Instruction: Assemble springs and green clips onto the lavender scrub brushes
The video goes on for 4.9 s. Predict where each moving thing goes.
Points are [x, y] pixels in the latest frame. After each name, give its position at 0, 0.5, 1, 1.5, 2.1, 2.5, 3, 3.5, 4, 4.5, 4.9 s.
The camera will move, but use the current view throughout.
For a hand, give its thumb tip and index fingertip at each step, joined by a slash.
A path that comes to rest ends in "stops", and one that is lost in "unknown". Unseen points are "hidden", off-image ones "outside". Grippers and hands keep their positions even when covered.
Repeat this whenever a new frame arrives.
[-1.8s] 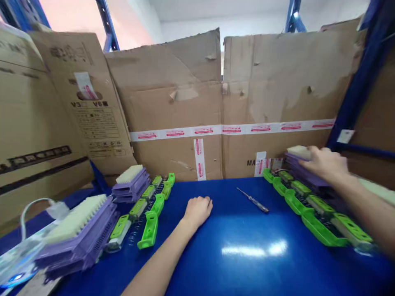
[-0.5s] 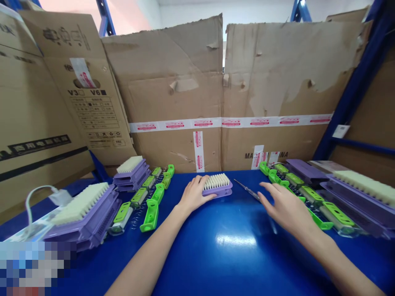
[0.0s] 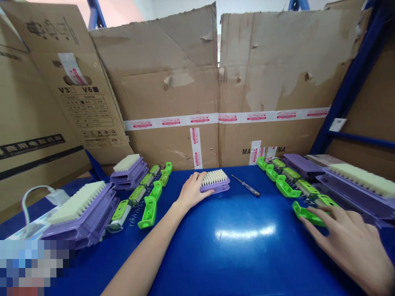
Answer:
lavender scrub brush: [214, 181] [212, 182] [211, 181] [207, 181] [205, 182] [212, 180] [210, 180] [206, 183] [206, 182] [210, 181] [211, 182]
green handle clip: [307, 215] [267, 225] [235, 204] [233, 191] [223, 174] [231, 181] [227, 182] [226, 184] [227, 183] [227, 177] [224, 176]
left hand: [213, 191]/[207, 174] [209, 193]/[207, 175] [212, 193]/[206, 176] [234, 202]/[231, 190] [225, 184]/[220, 176] [220, 190]/[211, 170] [216, 193]/[211, 171] [221, 197]/[217, 170] [223, 196]/[219, 169] [218, 188]/[218, 169] [217, 190]/[218, 171]
right hand: [305, 220]/[304, 213] [265, 238]/[272, 242] [232, 193]/[235, 198] [237, 179]/[238, 181] [222, 175]/[223, 167] [231, 178]/[229, 173] [225, 182]/[225, 174] [224, 185]/[226, 177] [227, 181]/[226, 176] [227, 181]/[227, 172] [225, 182]/[225, 169]

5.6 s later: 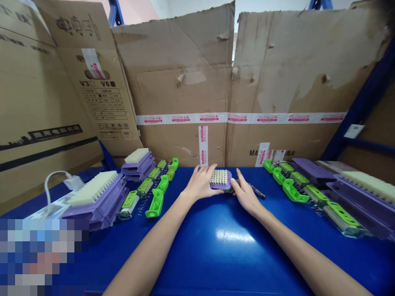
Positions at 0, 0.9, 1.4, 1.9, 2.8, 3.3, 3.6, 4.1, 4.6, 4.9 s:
lavender scrub brush: [218, 179] [216, 187] [215, 185] [211, 184] [208, 182] [206, 184] [206, 183] [211, 181] [207, 175] [207, 174]
flat green slotted plate: [343, 215] hidden hidden hidden [245, 189] [254, 187] [254, 189] [255, 195] [247, 191] [242, 188]
clear plastic case: [340, 222] hidden hidden hidden [238, 181] [247, 178] [245, 181] [236, 185] stops
cream soap block: hidden hidden hidden hidden [241, 182] [253, 180] [251, 183] [249, 186] [248, 190] [250, 190]
left hand: [223, 192]/[218, 165] [225, 183]/[224, 176] [225, 183]/[223, 175] [220, 177]/[213, 171] [204, 178]/[209, 171] [196, 181]/[209, 171] [195, 188]/[209, 172] [205, 191]/[210, 171] [206, 185]/[202, 167] [205, 178]/[205, 165]
right hand: [231, 178]/[235, 168] [301, 193]/[299, 183] unknown

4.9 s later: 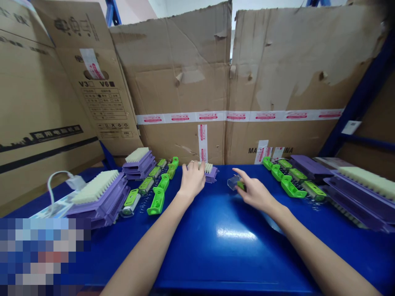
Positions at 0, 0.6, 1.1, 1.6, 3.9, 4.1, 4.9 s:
lavender scrub brush: [206, 172] [198, 170] stops
flat green slotted plate: [241, 185] [264, 221] [220, 190] [215, 188] stops
left hand: [205, 176]/[205, 164] [255, 224]/[265, 208] [220, 194]/[217, 192] [216, 192]/[212, 190] [216, 193]/[214, 188] stops
right hand: [238, 186]/[233, 169] [251, 172]/[247, 167] [297, 186]/[299, 185] [314, 198]/[322, 203] unknown

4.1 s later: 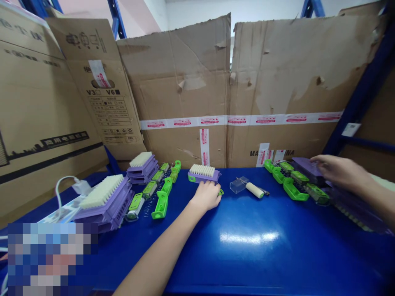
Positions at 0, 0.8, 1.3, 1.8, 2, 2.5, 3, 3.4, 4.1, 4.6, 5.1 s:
metal coil spring: hidden [328, 154] hidden hidden hidden [296, 137] [287, 123] [234, 160] [239, 163] [244, 171] [241, 179]
metal coil spring: hidden hidden hidden hidden hidden [288, 147] [285, 146] [231, 170] [230, 174] [227, 172] [228, 177]
left hand: [220, 196]/[217, 190] [220, 195]/[217, 191] [221, 196]/[218, 191] [220, 196]/[218, 191] [220, 196]/[218, 191] [220, 196]/[218, 191] [222, 195]/[218, 189] [232, 179]/[217, 162] [227, 176]/[224, 171] [224, 177]/[217, 174] [228, 184]/[228, 172]
right hand: [318, 167]/[309, 165] [331, 152]/[322, 147] [322, 165]/[313, 161] unknown

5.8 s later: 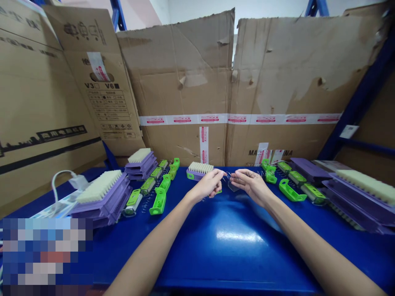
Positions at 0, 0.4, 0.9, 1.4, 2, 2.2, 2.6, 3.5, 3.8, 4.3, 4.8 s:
flat green slotted plate: [217, 191] [217, 191] [217, 190] [216, 189] [216, 189] [218, 191] [220, 189] [221, 181] stops
metal coil spring: [238, 177] [241, 170] [230, 171] [284, 158] [271, 153] [237, 170] [244, 179] [248, 182] stops
metal coil spring: [221, 178] [213, 193] [225, 192] hidden hidden hidden hidden hidden hidden hidden hidden
left hand: [225, 171]/[228, 176] [224, 173]/[222, 173] [223, 168]/[224, 164] [225, 188]/[223, 181] [215, 193]/[213, 186] [219, 188]/[219, 185] [222, 189]/[223, 182] [224, 187]/[224, 186] [226, 183]/[226, 185] [228, 185]/[226, 186] [227, 184]/[224, 176]
right hand: [236, 173]/[236, 173] [232, 177]/[235, 179] [222, 186]/[226, 179] [279, 166]/[284, 162] [265, 157]/[263, 160] [231, 170]/[225, 176] [225, 180]/[225, 182] [227, 180]/[227, 179] [229, 185]/[227, 177] [227, 183]/[227, 178] [226, 183]/[227, 178]

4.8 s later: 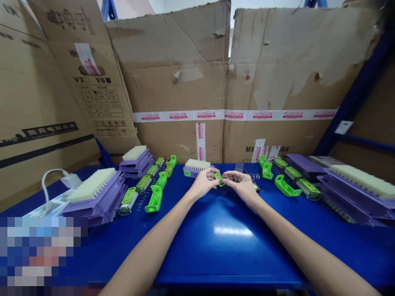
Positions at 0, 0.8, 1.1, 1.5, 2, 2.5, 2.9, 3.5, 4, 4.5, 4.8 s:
metal coil spring: [244, 177] [235, 180] [234, 180] [234, 180] [246, 175] [246, 175] [241, 177] [234, 180] [231, 182] [236, 183] [234, 180]
right hand: [222, 180]/[224, 175] [221, 181]/[222, 176] [221, 181]/[222, 177] [221, 182]/[221, 178] [223, 180]/[224, 176] [224, 179]/[224, 176] [223, 180]/[223, 176] [220, 184]/[219, 183] stops

